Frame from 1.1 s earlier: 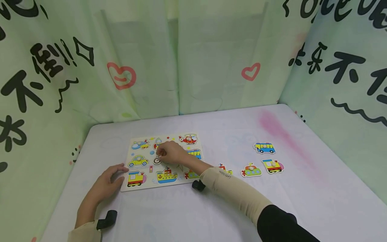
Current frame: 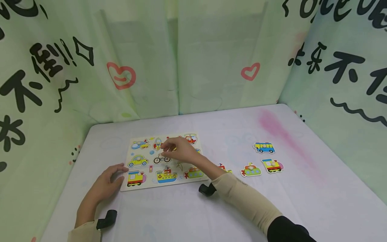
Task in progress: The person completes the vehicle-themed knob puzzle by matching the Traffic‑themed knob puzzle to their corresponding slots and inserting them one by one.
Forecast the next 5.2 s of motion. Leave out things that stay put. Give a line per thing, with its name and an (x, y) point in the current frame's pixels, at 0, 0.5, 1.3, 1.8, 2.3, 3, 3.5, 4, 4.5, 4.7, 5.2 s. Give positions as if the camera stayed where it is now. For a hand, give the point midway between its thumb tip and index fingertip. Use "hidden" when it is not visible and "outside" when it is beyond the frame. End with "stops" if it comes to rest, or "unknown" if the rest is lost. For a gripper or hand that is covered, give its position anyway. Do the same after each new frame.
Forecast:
right hand: (168, 152) (174, 151) (193, 151) (207, 148) (222, 145) (245, 143) (256, 143) (264, 144) stops

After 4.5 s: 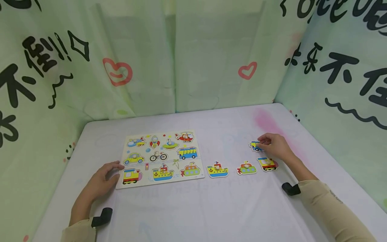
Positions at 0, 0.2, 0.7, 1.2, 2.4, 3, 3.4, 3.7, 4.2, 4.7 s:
blue bus puzzle piece: (258, 146) (258, 146) (257, 147) (250, 141) (214, 142) (203, 144) (194, 144) (192, 145) (189, 150) (186, 153)
right hand: (262, 143) (261, 144) (262, 143) (254, 139) (218, 139) (207, 141) (200, 141) (197, 142) (194, 146) (191, 149)

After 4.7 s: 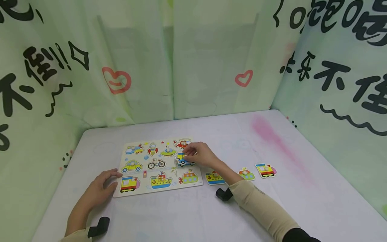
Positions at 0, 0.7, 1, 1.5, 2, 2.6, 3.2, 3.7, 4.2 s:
right hand: (189, 155) (188, 157) (188, 158) (190, 156) (197, 160) (207, 163) (217, 164) (234, 162) (249, 162)

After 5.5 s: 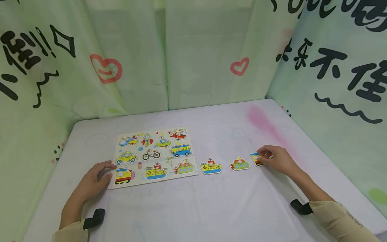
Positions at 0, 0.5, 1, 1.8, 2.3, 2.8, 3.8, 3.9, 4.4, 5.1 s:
red and yellow train puzzle piece: (259, 159) (259, 158) (258, 152) (232, 151) (208, 151) (188, 153) (154, 163) (150, 165) (136, 173) (124, 178)
right hand: (261, 156) (261, 155) (261, 149) (234, 148) (211, 147) (192, 150) (159, 160) (154, 162) (140, 169) (129, 173)

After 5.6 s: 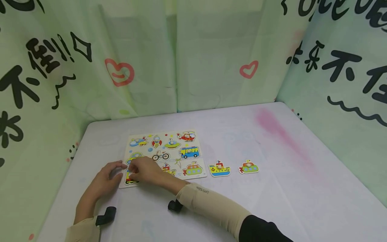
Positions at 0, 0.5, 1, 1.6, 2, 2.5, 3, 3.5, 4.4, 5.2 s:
right hand: (137, 172) (136, 171) (141, 171) (149, 175) (161, 176) (177, 177) (190, 176) (205, 173) (223, 168) (223, 167)

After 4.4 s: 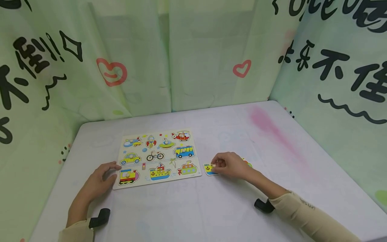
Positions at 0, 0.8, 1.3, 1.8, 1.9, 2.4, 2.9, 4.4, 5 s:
yellow and blue ship puzzle piece: (213, 169) (213, 169) (212, 166) (209, 158) (206, 158) (190, 160) (175, 165) (159, 174) (159, 174)
right hand: (218, 167) (218, 166) (218, 163) (213, 156) (211, 156) (195, 158) (181, 163) (164, 170) (165, 171)

